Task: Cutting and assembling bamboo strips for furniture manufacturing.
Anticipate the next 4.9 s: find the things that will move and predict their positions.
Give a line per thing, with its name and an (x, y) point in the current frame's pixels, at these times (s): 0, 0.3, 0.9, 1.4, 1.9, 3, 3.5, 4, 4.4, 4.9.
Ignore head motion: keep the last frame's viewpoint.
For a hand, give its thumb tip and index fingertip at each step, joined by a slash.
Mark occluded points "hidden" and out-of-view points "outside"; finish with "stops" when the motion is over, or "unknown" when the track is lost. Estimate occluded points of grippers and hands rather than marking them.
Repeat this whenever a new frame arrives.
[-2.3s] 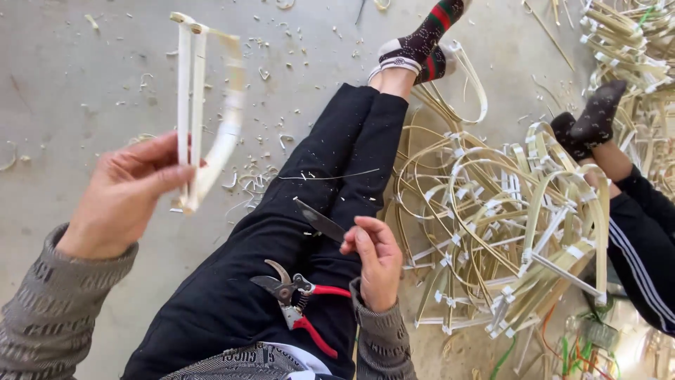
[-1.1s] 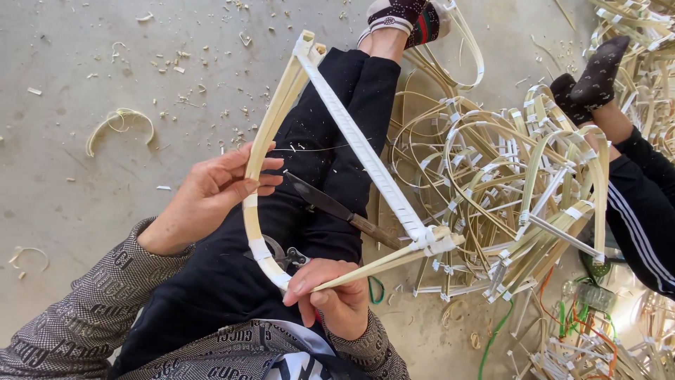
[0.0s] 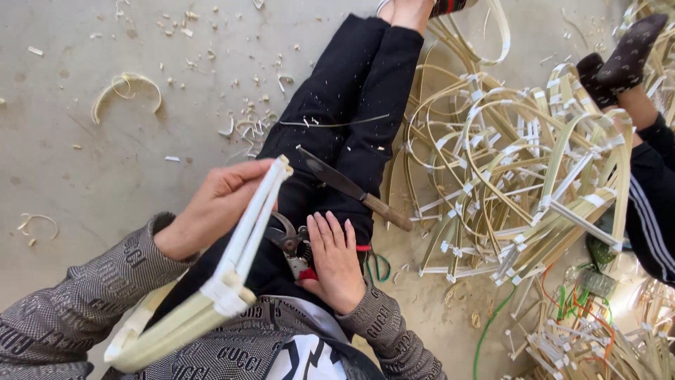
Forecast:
U-shaped bamboo frame with white crossbar: (216, 274) (288, 328) (281, 358) (272, 336) (267, 325) (273, 318) (306, 253) (281, 322) (265, 326) (267, 334)
red-handled pruning shears: (297, 248) (297, 248) (297, 248) (329, 233) (365, 234) (349, 236) (361, 200) (350, 231) (346, 257) (338, 259)
left hand: (264, 182)/(283, 166) (292, 253)/(301, 260) (289, 294)/(286, 298) (289, 245)/(303, 240) (280, 235)/(298, 218) (270, 224)/(291, 204) (253, 317)/(290, 281) (312, 233)/(325, 215) (298, 247)/(318, 235) (296, 262)/(315, 251)
right hand: (299, 285)/(310, 220) (321, 257)/(315, 236) (302, 293)/(296, 301) (317, 258)/(315, 237) (338, 260)/(344, 223) (330, 245)/(337, 233) (312, 218)/(316, 201) (314, 258)/(317, 235) (338, 273)/(343, 229) (327, 267)/(334, 234)

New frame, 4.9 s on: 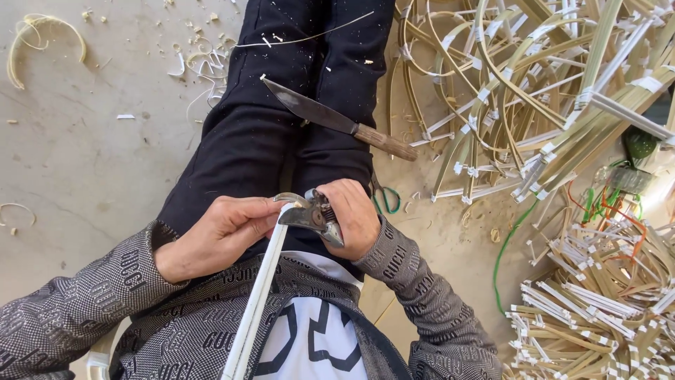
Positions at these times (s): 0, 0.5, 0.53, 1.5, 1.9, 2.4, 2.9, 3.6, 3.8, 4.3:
U-shaped bamboo frame with white crossbar: (253, 301) (211, 307) (206, 300) (244, 141) (179, 113) (192, 115) (131, 52) (368, 132) (385, 84) (283, 193)
knife with wooden handle: (343, 123) (343, 123) (343, 123) (307, 117) (369, 137) (341, 177) (319, 250) (359, 209) (369, 227) (351, 254)
red-handled pruning shears: (319, 216) (316, 197) (316, 177) (275, 219) stops
left hand: (276, 221)/(297, 206) (260, 208)/(285, 196) (257, 208)/(280, 195) (104, 84)/(121, 16) (135, 123)/outside (148, 149)/outside outside (240, 226)/(292, 145) (157, 79)/(206, 72) (243, 155)/(264, 160)
right hand: (315, 221)/(316, 184) (315, 189)/(318, 171) (314, 184)/(320, 167) (315, 131)/(315, 104) (371, 108)/(366, 89) (337, 130)/(326, 101) (287, 163)/(270, 137) (368, 115)/(356, 93) (367, 139)/(352, 129) (315, 167)/(301, 149)

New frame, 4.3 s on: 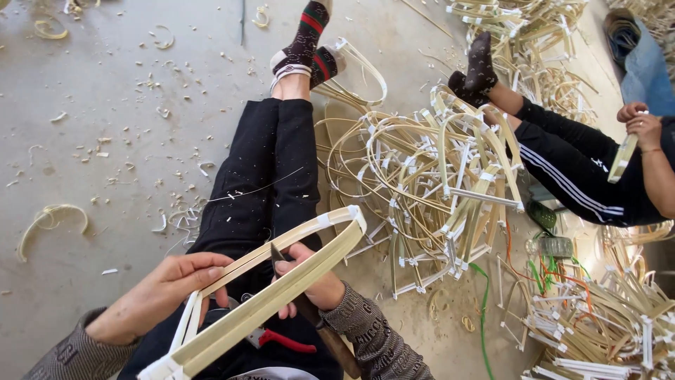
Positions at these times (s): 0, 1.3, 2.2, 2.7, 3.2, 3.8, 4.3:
U-shaped bamboo frame with white crossbar: (258, 290) (294, 279) (289, 268) (262, 270) (278, 268) (264, 287) (234, 298)
knife with wooden handle: (314, 315) (285, 292) (290, 296) (292, 298) (301, 293) (294, 300) (309, 276)
left hand: (223, 265)/(240, 268) (216, 251)/(235, 243) (213, 250)/(232, 244) (215, 250)/(235, 245) (215, 253)/(236, 248) (212, 261)/(232, 257) (202, 270)/(222, 265)
right hand: (281, 262)/(268, 252) (259, 263)/(251, 249) (250, 275)/(239, 256) (242, 279)/(232, 256) (263, 262)/(259, 249) (252, 278)/(245, 252) (278, 253)/(266, 248)

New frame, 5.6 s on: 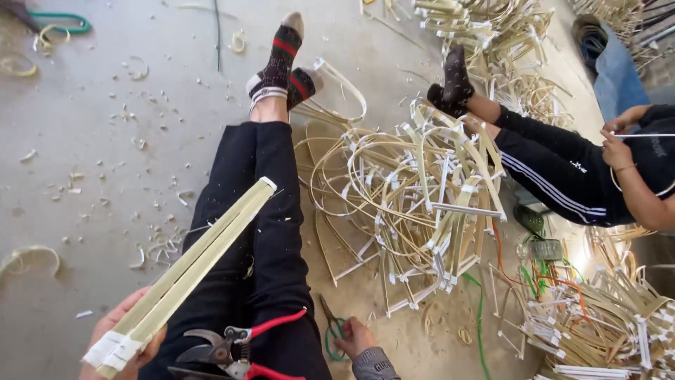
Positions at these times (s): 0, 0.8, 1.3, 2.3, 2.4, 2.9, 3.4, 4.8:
U-shaped bamboo frame with white crossbar: (185, 274) (191, 310) (164, 279) (230, 275) (231, 244) (281, 225) (280, 221) (249, 272)
green-handled scissors: (335, 329) (290, 305) (312, 302) (316, 264) (305, 266) (283, 273) (290, 271) (282, 281)
left hand: (137, 307)/(159, 292) (162, 301)/(187, 291) (150, 298)/(169, 291) unknown
right hand: (336, 343)/(346, 330) (323, 302)/(271, 317) (316, 307)/(303, 304) (290, 252)/(300, 244) (278, 255)/(285, 247) (262, 258)/(262, 244) (265, 256)/(262, 245) (261, 279)/(262, 267)

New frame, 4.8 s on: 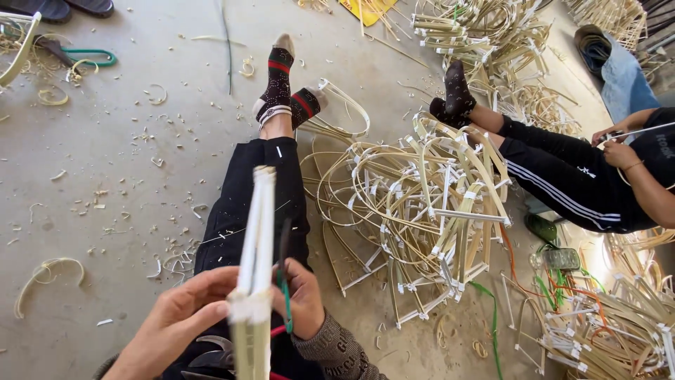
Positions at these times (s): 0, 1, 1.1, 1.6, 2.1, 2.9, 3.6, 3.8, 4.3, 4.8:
U-shaped bamboo frame with white crossbar: (255, 280) (244, 324) (249, 333) (260, 334) (193, 275) (170, 268) (163, 263) (175, 264) (218, 242) (274, 276)
knife with wooden handle: (211, 376) (211, 376) (211, 376) (211, 376) (211, 376) (211, 376) outside outside (261, 324) (254, 339)
red-handled pruning shears: (237, 354) (237, 354) (237, 354) (237, 354) (237, 354) (249, 351) (261, 296) stops
green-handled scissors: (285, 283) (297, 302) (297, 308) (321, 308) (343, 322) (350, 321) stops
left hand: (228, 313)/(239, 285) (179, 277)/(208, 299) (203, 314)/(216, 319) (203, 334)/(214, 343) (161, 289)/(182, 283) (152, 297)/(173, 292) (158, 294)/(173, 285) (154, 301)/(174, 293) (184, 284)/(202, 271) (197, 288)/(218, 278)
right hand: (266, 286)/(267, 275) (289, 319)/(286, 309) (293, 324)/(289, 314) (309, 316)/(306, 309) (345, 326)/(352, 313) (244, 363)/(243, 331) outside/(230, 367) outside (263, 327)/(253, 310) (227, 321)/(213, 297)

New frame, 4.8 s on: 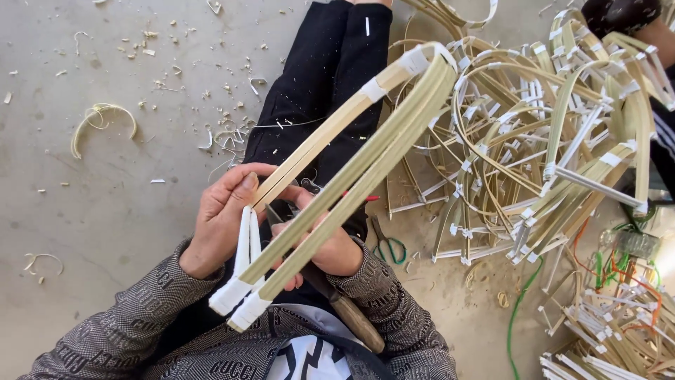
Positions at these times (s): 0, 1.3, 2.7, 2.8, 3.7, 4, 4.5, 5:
U-shaped bamboo frame with white crossbar: (337, 190) (339, 213) (311, 236) (310, 240) (267, 189) (273, 218) (238, 251) (264, 273)
knife with wooden handle: (322, 283) (335, 264) (375, 238) (373, 239) (402, 262) (360, 276) (361, 272) (357, 269)
left hand: (253, 178)/(276, 172) (249, 186)/(270, 183) (231, 199)/(251, 196) (230, 199)/(250, 196) (214, 198)/(231, 190) (258, 223)/(280, 212) (281, 204)/(296, 196) (287, 209)/(308, 193)
right hand: (282, 228)/(269, 193) (289, 220)/(275, 195) (339, 177)/(333, 159) (335, 182)/(330, 161) (371, 170)/(360, 140) (318, 203)/(295, 181) (329, 214)/(312, 175) (331, 203)/(303, 192)

